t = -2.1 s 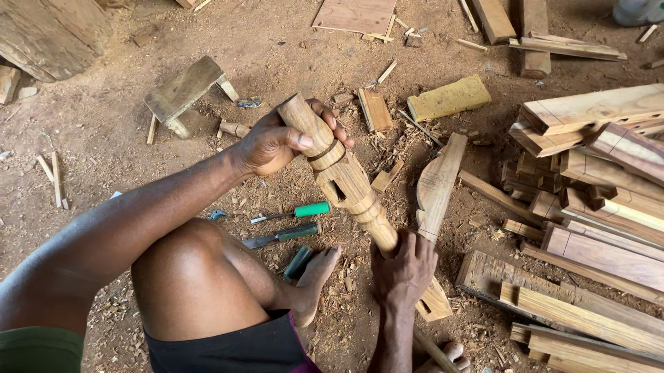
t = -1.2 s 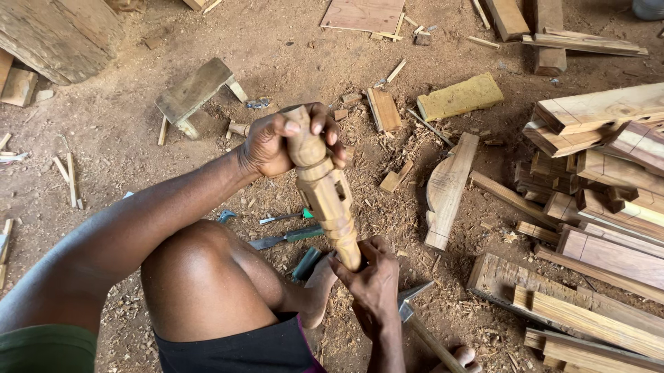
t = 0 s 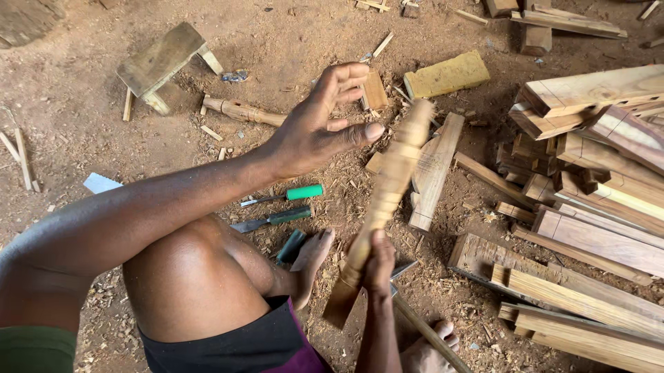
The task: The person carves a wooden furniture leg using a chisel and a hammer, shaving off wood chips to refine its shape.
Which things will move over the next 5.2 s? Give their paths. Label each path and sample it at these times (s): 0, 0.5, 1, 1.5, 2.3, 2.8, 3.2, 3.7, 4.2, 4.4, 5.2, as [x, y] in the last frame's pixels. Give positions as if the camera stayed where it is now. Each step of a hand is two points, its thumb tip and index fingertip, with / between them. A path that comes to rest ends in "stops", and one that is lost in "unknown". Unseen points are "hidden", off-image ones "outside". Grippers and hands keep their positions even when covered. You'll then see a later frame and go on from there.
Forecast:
turned wooden furniture leg: [380, 212] [369, 235] [308, 252] [285, 224] [298, 146] stops
chisel with bright green handle: [287, 195] [287, 195] [287, 195] [287, 195] [278, 208] [287, 212] [287, 215] [307, 170] [315, 166] [319, 159] [321, 174]
adze hammer with wooden handle: [415, 319] [415, 319] [415, 319] [415, 319] [394, 319] [390, 315] [404, 275] [399, 249] [401, 245] stops
left hand: [369, 135]/[361, 71] [340, 121]/[337, 78] [318, 122]/[313, 73] [307, 155]/[306, 145] [281, 200]/[278, 204] [272, 202]/[270, 204] [291, 227]/[294, 210] [325, 179]/[318, 177] [335, 167]/[330, 172] [335, 164]/[333, 164] [343, 177]/[335, 177]
right hand: [378, 233]/[362, 234] [366, 240]/[375, 237] [322, 270]/[351, 259] [323, 293]/[337, 283] [377, 318]/[389, 319] [367, 307]/[381, 304] [420, 276]/[422, 241] [418, 279]/[412, 247] [427, 270]/[421, 241] [425, 276]/[421, 242] [421, 277]/[420, 241]

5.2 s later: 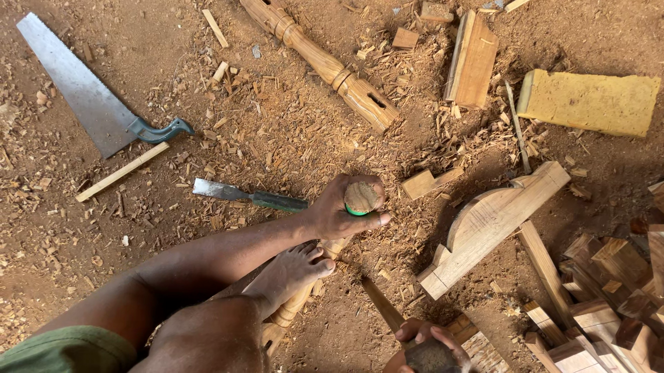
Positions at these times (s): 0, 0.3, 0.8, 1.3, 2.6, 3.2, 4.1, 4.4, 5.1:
chisel with bright green handle: [358, 205] [364, 209] [369, 211] [372, 215] hidden hidden [340, 276] [359, 205] [343, 188]
adze hammer with wooden handle: [410, 334] [408, 335] [410, 336] [409, 336] [383, 275] [365, 260] [435, 338] [434, 338] [437, 325]
left hand: [387, 221]/[377, 208] [391, 227]/[382, 214] [396, 228]/[385, 217] [398, 232]/[389, 220] [386, 246]/[400, 231] [379, 242]/[389, 215] [343, 300]/[354, 288] [389, 229]/[382, 221] [371, 200]/[360, 196]
right hand: [407, 365]/[432, 330] [407, 371]/[433, 330] [402, 366]/[434, 330] [402, 366]/[436, 330] [380, 256]/[367, 241] [345, 244]/[364, 234] [440, 348]/[468, 316] [444, 352]/[470, 319] [447, 342]/[475, 313]

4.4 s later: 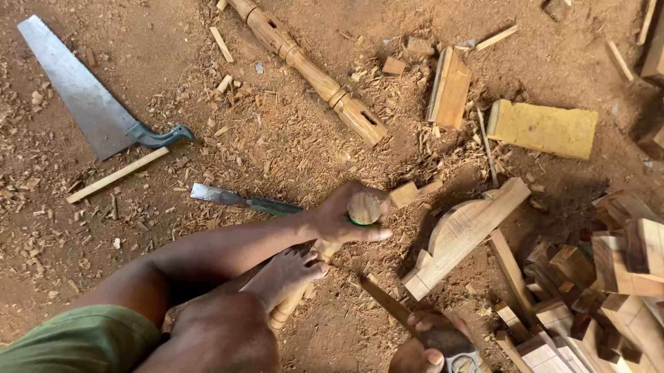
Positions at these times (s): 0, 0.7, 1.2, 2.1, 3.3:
chisel with bright green handle: [361, 213] [341, 200] [349, 214] [371, 219] [356, 213]
adze hammer with wooden handle: [427, 332] [430, 322] [441, 291] [409, 358] outside
left hand: [385, 236]/[377, 228] [364, 210]/[354, 206] [365, 239]/[366, 219] [390, 235]/[383, 225] [381, 224]/[374, 217]
right hand: [433, 345]/[453, 315] [437, 335]/[457, 309] [392, 232]/[408, 195] [388, 341]/[423, 320] [384, 372]/[414, 350]

